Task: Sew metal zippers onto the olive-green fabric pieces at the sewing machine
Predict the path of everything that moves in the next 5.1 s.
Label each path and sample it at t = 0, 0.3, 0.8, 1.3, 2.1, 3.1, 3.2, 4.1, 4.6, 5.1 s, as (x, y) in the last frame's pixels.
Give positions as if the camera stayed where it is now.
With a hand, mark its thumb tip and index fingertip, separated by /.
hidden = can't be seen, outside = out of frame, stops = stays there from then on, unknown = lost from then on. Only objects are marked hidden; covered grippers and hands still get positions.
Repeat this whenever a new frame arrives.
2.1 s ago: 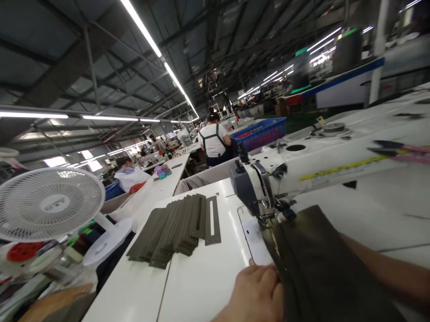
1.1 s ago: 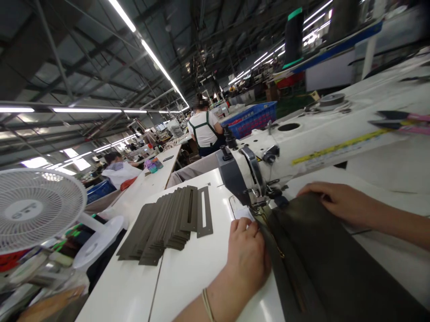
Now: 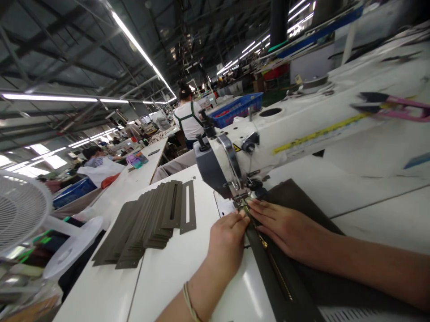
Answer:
olive fabric panel with zipper and slotted trim: (296, 255) (299, 258) (296, 258) (285, 243) (291, 242) (296, 239) (295, 240) (282, 218) (278, 210) (269, 221)
left hand: (245, 223)/(253, 220) (248, 224)/(255, 221) (246, 224)/(251, 221) (244, 236)/(250, 223) (247, 229)/(253, 222) (253, 249)/(258, 239) (252, 248)/(258, 238) (241, 224)/(248, 223) (238, 229)/(246, 226) (243, 241)/(246, 228)
right hand: (262, 223)/(246, 212) (262, 222)/(247, 211) (262, 223)/(247, 213) (257, 228)/(254, 228) (263, 231)/(248, 218) (296, 287)/(269, 280) (297, 287)/(268, 280) (282, 247)/(255, 247) (266, 240)/(253, 231) (248, 203)/(256, 208)

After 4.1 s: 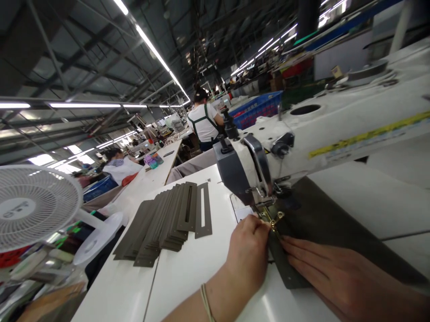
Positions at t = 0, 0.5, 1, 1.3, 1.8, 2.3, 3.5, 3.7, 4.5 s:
olive fabric panel with zipper and slotted trim: (316, 231) (310, 221) (297, 233) (299, 233) (303, 217) (309, 212) (299, 209) (296, 204) (291, 203)
left hand: (263, 232)/(271, 232) (259, 237)/(268, 235) (265, 252)/(268, 238) (265, 248)/(269, 236) (270, 255)/(276, 241) (273, 249)/(280, 243) (270, 240)/(271, 239) (269, 232)/(269, 232) (265, 227)/(264, 231)
right hand: (318, 267)/(281, 261) (296, 255)/(279, 242) (270, 210)/(280, 216) (271, 201)/(277, 208) (302, 267)/(282, 255) (299, 250)/(280, 254) (288, 232)/(270, 224) (284, 225)/(268, 220) (277, 217)/(270, 218)

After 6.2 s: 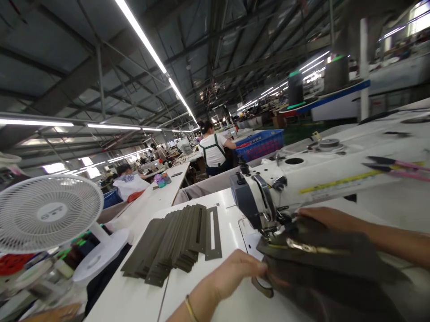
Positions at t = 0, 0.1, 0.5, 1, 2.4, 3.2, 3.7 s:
olive fabric panel with zipper and slotted trim: (326, 264) (327, 265) (332, 269) (336, 274) (332, 272) (332, 262) (330, 262)
left hand: (271, 271)/(280, 287) (284, 293)/(293, 307) unknown

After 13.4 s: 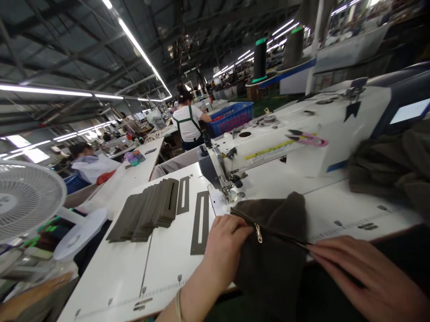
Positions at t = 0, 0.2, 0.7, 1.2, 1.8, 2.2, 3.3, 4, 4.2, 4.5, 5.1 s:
olive fabric panel with zipper: (272, 246) (265, 246) (328, 237) (283, 244) (257, 238) (269, 233) (271, 234) (280, 226) (276, 224) (276, 226) (273, 223)
left hand: (243, 232)/(258, 231) (247, 218)/(256, 218) (271, 252)/(270, 246) (265, 270)/(254, 229) (255, 246)/(255, 219) (262, 255)/(252, 219) (267, 251)/(249, 215) (270, 254)/(246, 210) (269, 252)/(244, 208) (267, 253)/(245, 210) (269, 254)/(250, 220)
right hand: (317, 261)/(301, 253) (286, 237)/(279, 230) (292, 196)/(294, 196) (275, 199)/(284, 199) (259, 193)/(250, 199) (262, 222)/(263, 221) (265, 221)/(255, 206) (289, 201)/(288, 191) (262, 216)/(249, 202) (262, 219)/(252, 201) (253, 219)/(240, 204)

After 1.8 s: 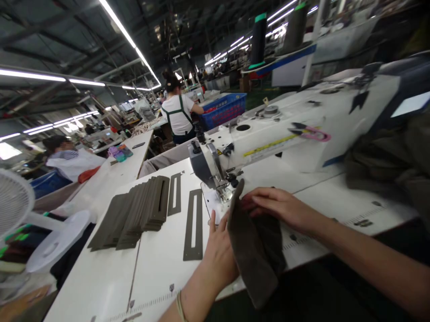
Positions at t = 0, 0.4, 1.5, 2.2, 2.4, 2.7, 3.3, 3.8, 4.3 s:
olive fabric panel with zipper: (255, 241) (267, 234) (269, 236) (278, 226) (275, 225) (274, 227) (271, 224) stops
olive slotted rectangular trim: (193, 224) (193, 224) (193, 224) (193, 224) (193, 224) (193, 224) (193, 224) (195, 218) (210, 255)
left hand: (252, 248)/(252, 220) (260, 258)/(249, 220) (265, 254)/(246, 215) (268, 258)/(242, 210) (267, 255)/(240, 208) (265, 257)/(241, 210) (268, 259)/(247, 222) (232, 256)/(208, 215) (223, 316)/(211, 251)
right hand: (258, 195)/(247, 200) (260, 223)/(260, 222) (263, 222)/(252, 206) (288, 200)/(285, 188) (260, 217)/(245, 201) (259, 219)/(249, 200) (250, 219)/(236, 204) stops

